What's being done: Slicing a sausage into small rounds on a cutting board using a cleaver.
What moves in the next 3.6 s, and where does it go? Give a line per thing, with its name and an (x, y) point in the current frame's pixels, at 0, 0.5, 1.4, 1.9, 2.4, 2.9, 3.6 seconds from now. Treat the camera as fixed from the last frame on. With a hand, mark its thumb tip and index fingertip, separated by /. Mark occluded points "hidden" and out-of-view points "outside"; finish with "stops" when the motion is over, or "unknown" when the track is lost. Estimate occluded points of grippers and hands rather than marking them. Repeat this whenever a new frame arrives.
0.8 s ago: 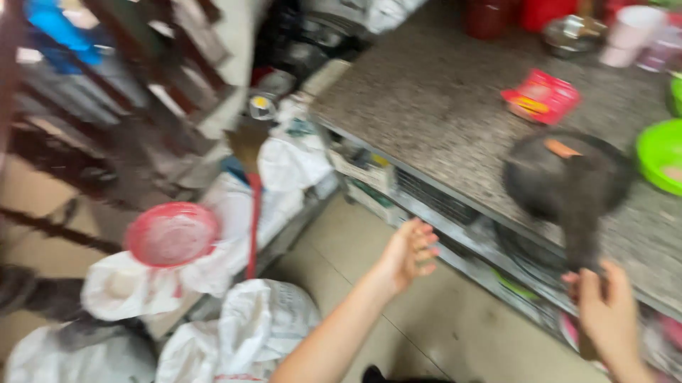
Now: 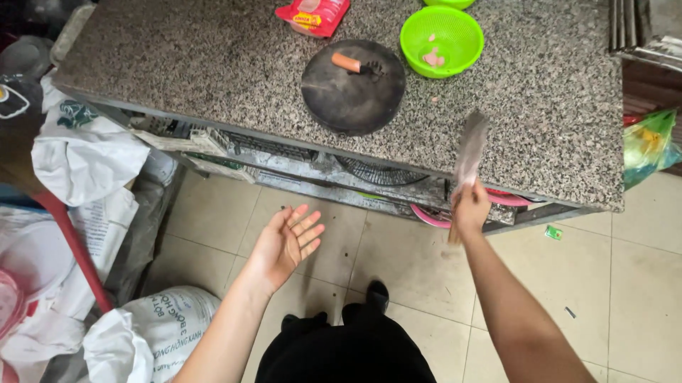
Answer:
steel cleaver with wooden handle: (468, 165) (439, 217) (471, 175) (457, 213) (479, 155) (450, 210) (456, 218)
left hand: (289, 209)/(306, 209) (282, 218)/(298, 215) (304, 174)/(325, 171) (293, 172)/(312, 168) (295, 170)/(314, 166) (299, 172)/(319, 167) (316, 187)/(328, 182)
right hand: (465, 183)/(464, 174) (441, 237)/(437, 237) (477, 185)/(470, 189) (442, 241)/(450, 232) (474, 162)/(476, 150) (447, 240)/(447, 233) (452, 253)/(462, 236)

